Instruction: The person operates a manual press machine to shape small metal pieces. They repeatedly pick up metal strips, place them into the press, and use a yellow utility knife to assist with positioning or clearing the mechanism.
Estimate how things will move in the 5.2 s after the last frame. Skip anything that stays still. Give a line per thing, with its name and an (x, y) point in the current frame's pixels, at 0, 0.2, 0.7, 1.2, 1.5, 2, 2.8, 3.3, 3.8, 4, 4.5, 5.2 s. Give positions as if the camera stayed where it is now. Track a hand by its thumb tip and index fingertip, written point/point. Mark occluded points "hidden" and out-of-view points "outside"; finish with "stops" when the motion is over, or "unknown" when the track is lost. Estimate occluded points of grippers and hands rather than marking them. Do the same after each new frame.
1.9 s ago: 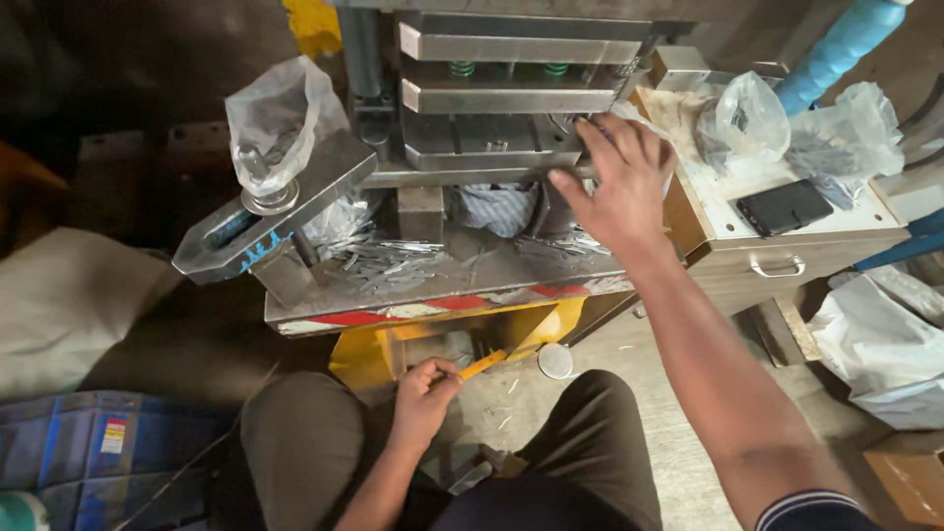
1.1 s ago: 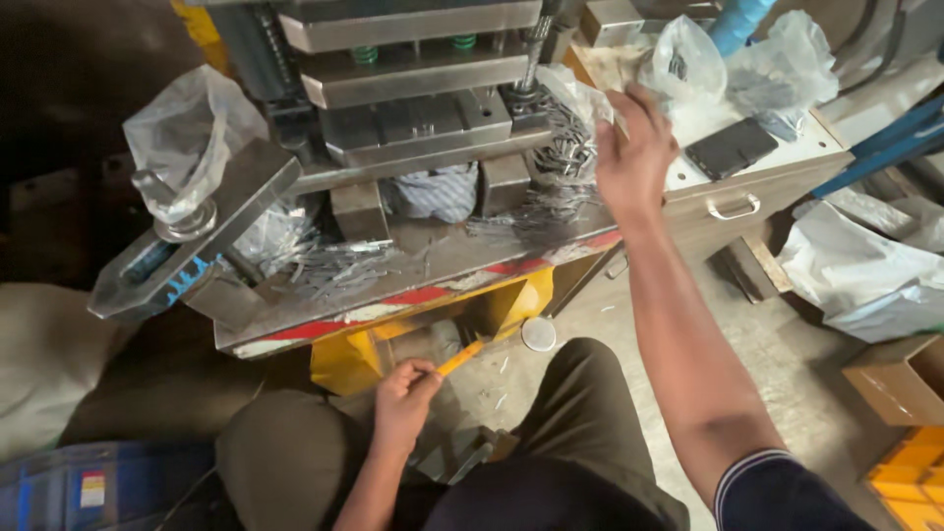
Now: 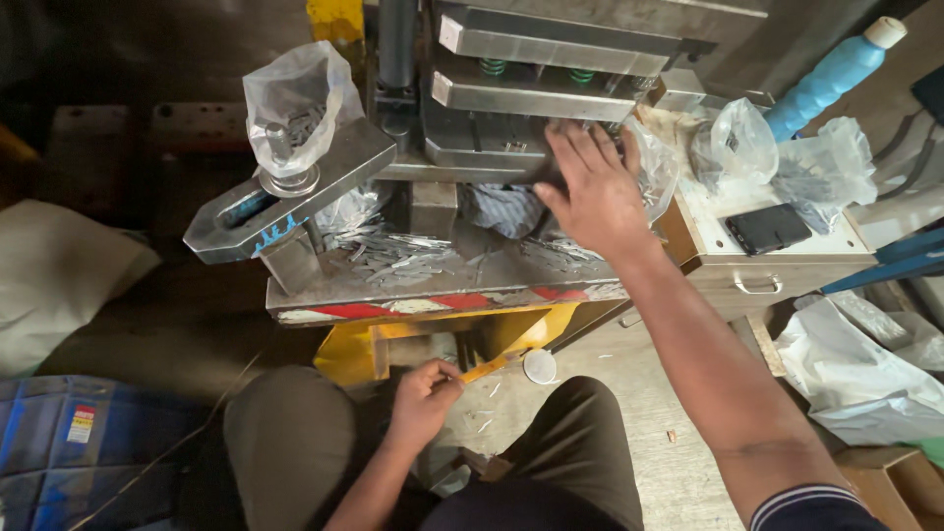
yellow utility knife: (482, 370) (482, 369) (481, 370) (482, 370) (480, 367) (479, 363) (467, 367) (471, 374) (462, 379) (465, 382) (470, 381) (477, 375)
left hand: (469, 376)/(469, 369) (469, 376)/(467, 371) (469, 375)/(468, 370) (469, 377)/(468, 371) (467, 377)/(465, 372) (466, 373)/(463, 370) (452, 380)/(449, 375) (455, 387)/(454, 380) (448, 390)/(447, 383) (454, 390)/(451, 383) (460, 391)/(456, 383) (466, 384)/(462, 377)
right hand: (544, 183)/(557, 130) (550, 171)/(557, 143) (583, 152)/(585, 148) (565, 165)/(579, 136) (526, 180)/(567, 113) (508, 140)/(547, 95) unknown

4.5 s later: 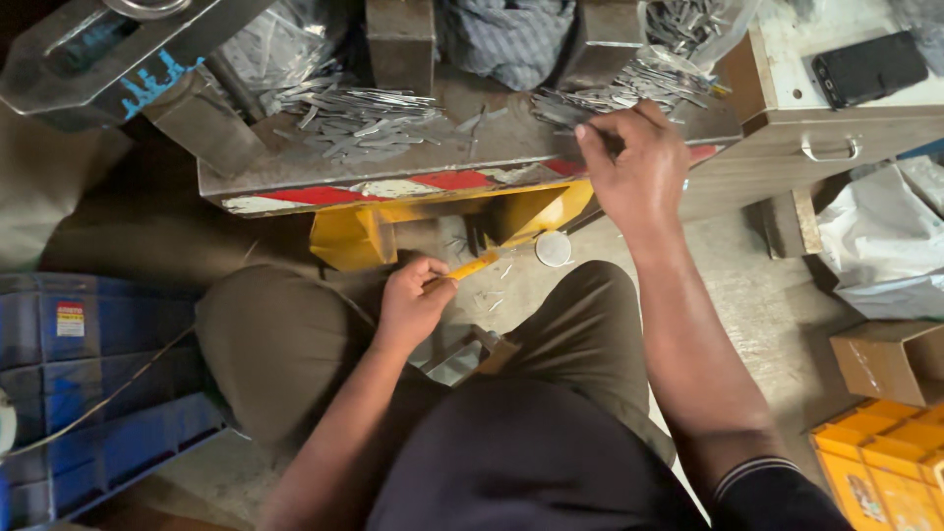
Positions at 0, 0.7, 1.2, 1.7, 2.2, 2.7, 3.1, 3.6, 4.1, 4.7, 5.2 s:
left hand: (459, 278)/(455, 269) (465, 271)/(461, 263) (464, 266)/(462, 260) (459, 269)/(456, 262) (459, 273)/(457, 264) (461, 273)/(460, 266) (463, 277)/(463, 270) (462, 274)/(460, 266) (462, 274)/(461, 265) (451, 295)/(449, 290) (440, 291)/(438, 286)
right hand: (582, 128)/(595, 125) (588, 94)/(603, 86) outside outside outside outside outside outside outside (622, 112)/(713, 51) (630, 125)/(731, 62)

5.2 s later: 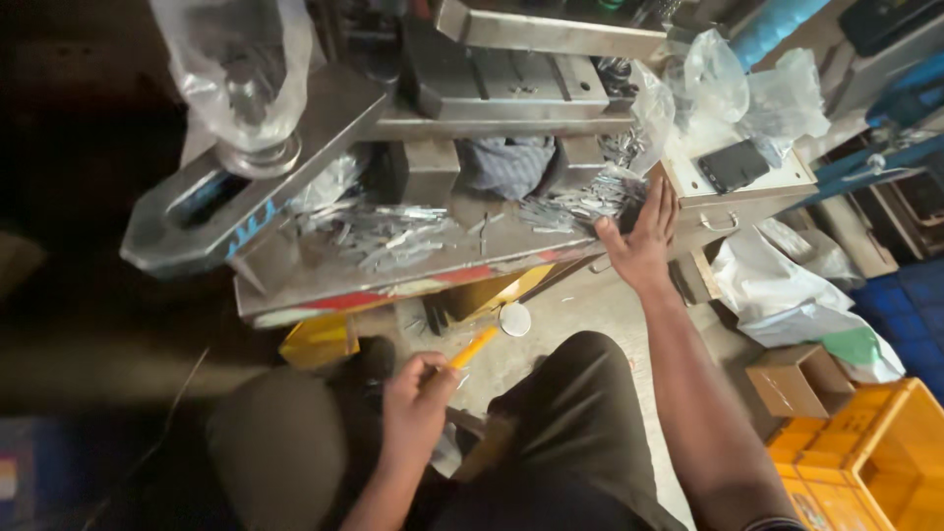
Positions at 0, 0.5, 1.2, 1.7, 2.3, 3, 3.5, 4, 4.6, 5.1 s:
yellow utility knife: (470, 351) (472, 360) hidden hidden hidden (477, 231) (534, 81) (504, 81) (500, 74) (501, 70)
left hand: (451, 378)/(448, 374) (452, 377)/(447, 368) (595, 247)/(587, 242) (583, 251)/(576, 246) (535, 310)/(528, 303) (455, 269)/(447, 260) (521, 98)/(513, 85) (490, 97)/(484, 91) (484, 87)/(481, 83) (485, 75)/(481, 76)
right hand: (595, 218)/(662, 172) (578, 226)/(640, 174) (577, 234)/(645, 168) (664, 209)/(717, 148) (579, 241)/(648, 177) (588, 240)/(652, 184) stops

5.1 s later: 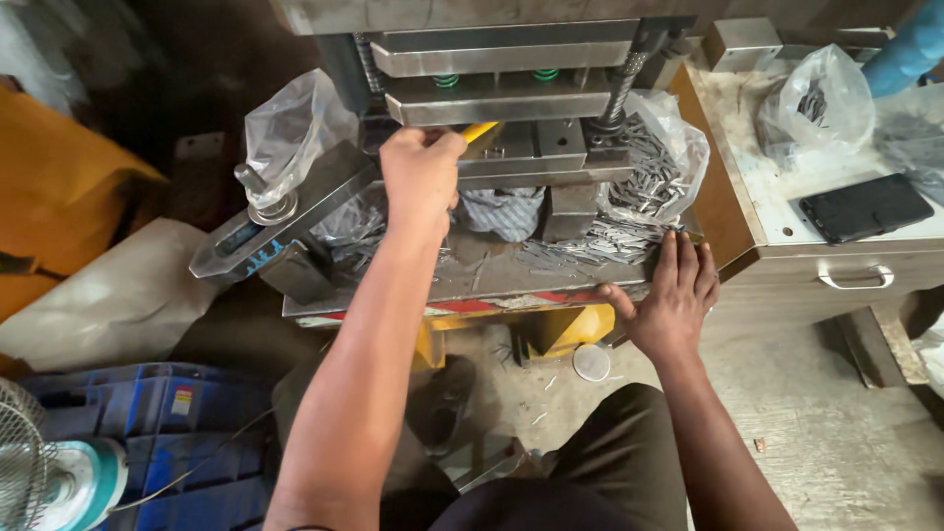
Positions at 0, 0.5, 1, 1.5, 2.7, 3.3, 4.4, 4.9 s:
yellow utility knife: (475, 133) (505, 132) (479, 140) (340, 180) (266, 194) (259, 197) (297, 185) (296, 182)
small metal strip: hidden hidden hidden hidden (585, 162) (587, 170) hidden (533, 125)
left hand: (457, 138)/(459, 139) (486, 143)/(484, 140) (463, 160)/(459, 159) (311, 231)/(305, 232) (258, 251)/(255, 260) (249, 252)/(255, 265) (275, 242)/(275, 244) (271, 242)/(273, 246)
right hand: (598, 288)/(671, 234) (598, 288)/(670, 234) (601, 289)/(672, 234) (545, 235)/(562, 155) (600, 183)/(652, 146) (598, 188)/(639, 156) (503, 187)/(537, 116) (531, 175)/(534, 139)

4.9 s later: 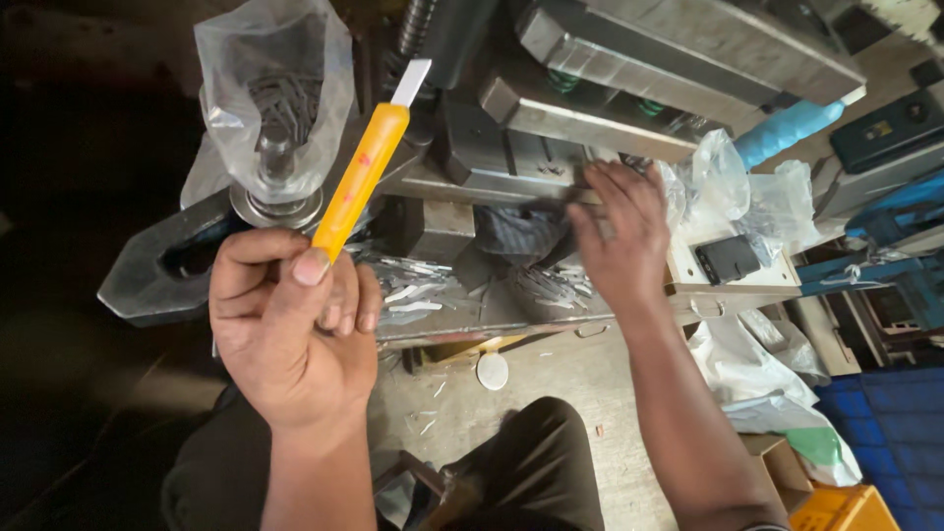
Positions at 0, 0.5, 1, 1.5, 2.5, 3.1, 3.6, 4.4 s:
yellow utility knife: (361, 177) (349, 180) (362, 180) (371, 175) (353, 186) (290, 246) (275, 240) (302, 238)
small metal strip: (590, 155) (602, 170) hidden hidden hidden hidden hidden hidden
left hand: (309, 264)/(303, 268) (301, 269)/(292, 273) (309, 268)/(303, 270) (313, 266)/(310, 269) (292, 276)/(292, 279) (254, 289)/(258, 300) (246, 285)/(251, 298) (265, 293)/(270, 303)
right hand: (573, 206)/(589, 170) (612, 195)/(617, 185) (567, 213)/(626, 153) (558, 162)/(586, 122) (553, 145)/(575, 110) (584, 264)/(596, 248) (576, 321)/(580, 311) (540, 304)/(548, 300)

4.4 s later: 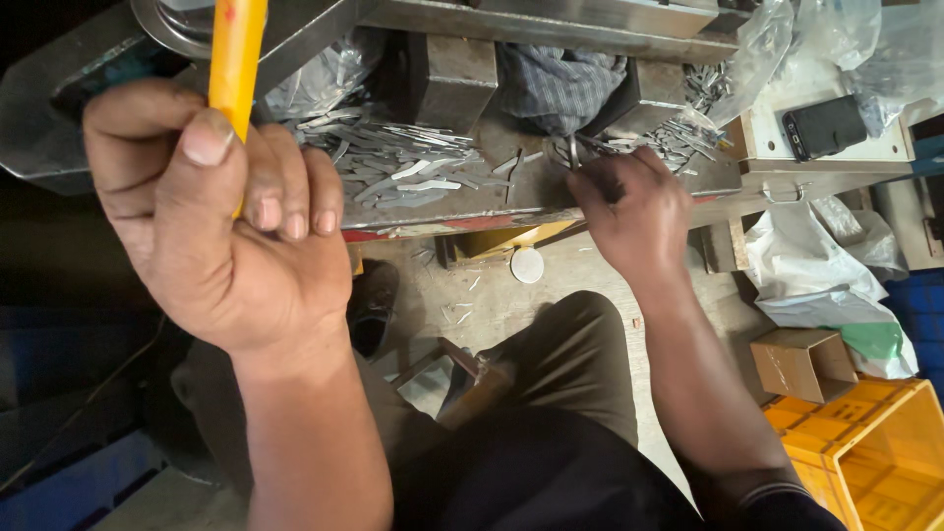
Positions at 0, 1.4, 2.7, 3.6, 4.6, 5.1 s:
yellow utility knife: (236, 56) outside outside outside (327, 27) (390, 59)
left hand: (196, 136)/(214, 155) (240, 135)/(231, 137) (241, 129)/(243, 135) (291, 132)/(285, 140) (273, 154)/(263, 147) (353, 136)/(345, 124)
right hand: (580, 178)/(589, 173) outside outside outside (592, 28)/outside (502, 34)/outside

